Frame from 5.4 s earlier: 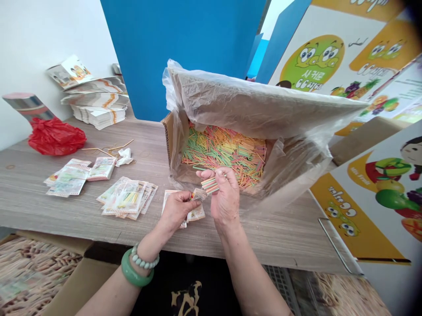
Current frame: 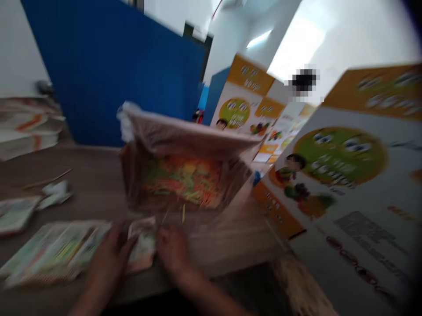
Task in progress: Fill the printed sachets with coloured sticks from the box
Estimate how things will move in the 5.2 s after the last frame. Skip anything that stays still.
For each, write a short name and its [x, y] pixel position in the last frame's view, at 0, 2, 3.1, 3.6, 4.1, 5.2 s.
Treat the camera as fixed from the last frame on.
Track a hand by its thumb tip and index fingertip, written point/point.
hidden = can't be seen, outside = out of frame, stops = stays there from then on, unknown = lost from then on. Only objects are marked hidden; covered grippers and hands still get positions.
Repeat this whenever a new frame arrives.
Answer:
printed sachet: [142, 237] hidden [169, 241] [184, 202] [170, 193] [156, 222]
bunch of coloured sticks: hidden hidden [195, 176] [190, 185] [185, 194] [175, 203]
right hand: [157, 242]/[153, 249] [198, 185]/[195, 182] [189, 178]/[184, 180] unknown

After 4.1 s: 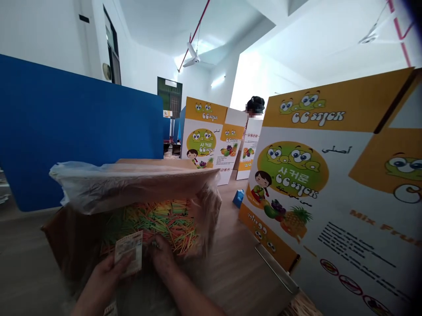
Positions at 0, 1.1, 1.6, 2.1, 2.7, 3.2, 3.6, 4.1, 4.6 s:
printed sachet: [129, 253] outside outside outside outside outside [101, 278] [138, 238] outside
bunch of coloured sticks: [155, 245] [118, 276] [120, 278] [122, 279] [113, 282] [89, 306] [118, 253] hidden hidden
left hand: [133, 251]/[135, 250] [107, 301]/[116, 290] [102, 309]/outside [95, 313]/outside outside outside [123, 261]/[129, 267] [140, 230]/[146, 226] outside
right hand: [146, 253]/[143, 249] [121, 254]/[125, 257] [122, 262]/[122, 265] [125, 259]/[126, 264] [118, 255]/[121, 260] [98, 277]/[100, 282] [108, 254]/[109, 261] [149, 236]/[152, 239] outside

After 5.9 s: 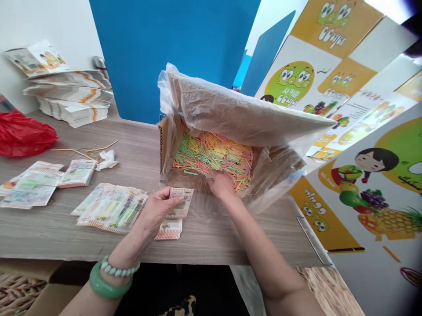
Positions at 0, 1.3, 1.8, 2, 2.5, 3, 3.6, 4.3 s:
printed sachet: [180, 203] [195, 193] [224, 173] [215, 174] [199, 163] [196, 200] [185, 204] [180, 212]
bunch of coloured sticks: hidden [209, 176] [211, 174] [212, 173] [214, 172] [213, 180] [203, 186] [199, 191]
left hand: [188, 199]/[182, 198] [202, 185]/[201, 186] [224, 170]/[219, 173] [218, 168]/[215, 167] [203, 162]/[199, 161] [203, 194]/[202, 195] [189, 198]/[193, 196] [187, 208]/[178, 215]
right hand: [207, 182]/[205, 179] [207, 175]/[205, 176] [206, 169]/[200, 166] [207, 171]/[201, 165] [209, 174]/[207, 171] [214, 172]/[212, 173] [209, 168]/[208, 174] [206, 174]/[204, 180]

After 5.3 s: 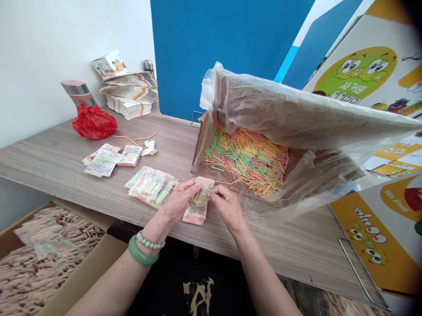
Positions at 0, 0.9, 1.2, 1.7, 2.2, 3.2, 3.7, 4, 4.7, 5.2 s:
printed sachet: [201, 192] [175, 186] [170, 193] stops
printed sachet: hidden [195, 202] [197, 202] [205, 203] [214, 200] [208, 191] [208, 191] [207, 192] [205, 189] [245, 166]
left hand: [205, 186]/[207, 187] [177, 191]/[178, 191] [190, 204]/[188, 205] [198, 204]/[195, 206] [216, 201]/[213, 199] [216, 194]/[211, 186] [218, 190]/[213, 189] [215, 189]/[211, 191] [212, 186]/[211, 187] [241, 162]/[246, 160]
right hand: [210, 192]/[211, 195] [195, 206]/[205, 193] [203, 206]/[209, 196] [211, 205]/[213, 208] [215, 202]/[214, 203] [238, 170]/[238, 168] [246, 168]/[241, 167] [237, 173]/[234, 170] [249, 159]/[246, 161] [234, 172]/[232, 165]

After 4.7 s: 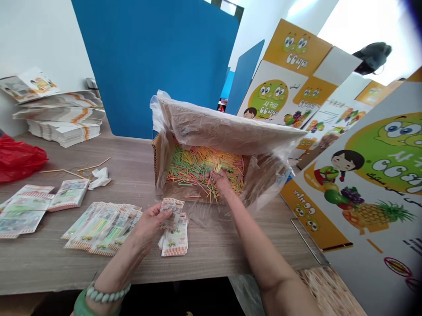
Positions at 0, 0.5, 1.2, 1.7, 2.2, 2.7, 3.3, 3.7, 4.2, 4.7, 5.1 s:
printed sachet: [171, 213] [208, 178] [205, 187] [206, 187] [185, 206] [179, 210] [175, 215] [175, 216] [178, 213] [187, 211] [181, 213]
bunch of coloured sticks: [217, 169] hidden hidden hidden [202, 187] [201, 185] [193, 188] [180, 200] [184, 196] [191, 186] hidden
left hand: [177, 209]/[177, 210] [204, 176]/[207, 172] [202, 186]/[205, 185] [205, 187]/[205, 187] [191, 203]/[189, 198] [185, 205]/[185, 203] [180, 213]/[175, 218] [181, 216]/[173, 223] [183, 215]/[183, 220] [191, 202]/[195, 201] [183, 202]/[186, 203]
right hand: [210, 171]/[209, 173] [200, 185]/[197, 179] [197, 187]/[196, 186] [197, 190]/[195, 188] [200, 190]/[200, 190] [199, 186]/[200, 184] [191, 178]/[192, 181] [181, 190]/[181, 192] [177, 200]/[178, 204] [188, 186]/[185, 189] [181, 195]/[177, 194]

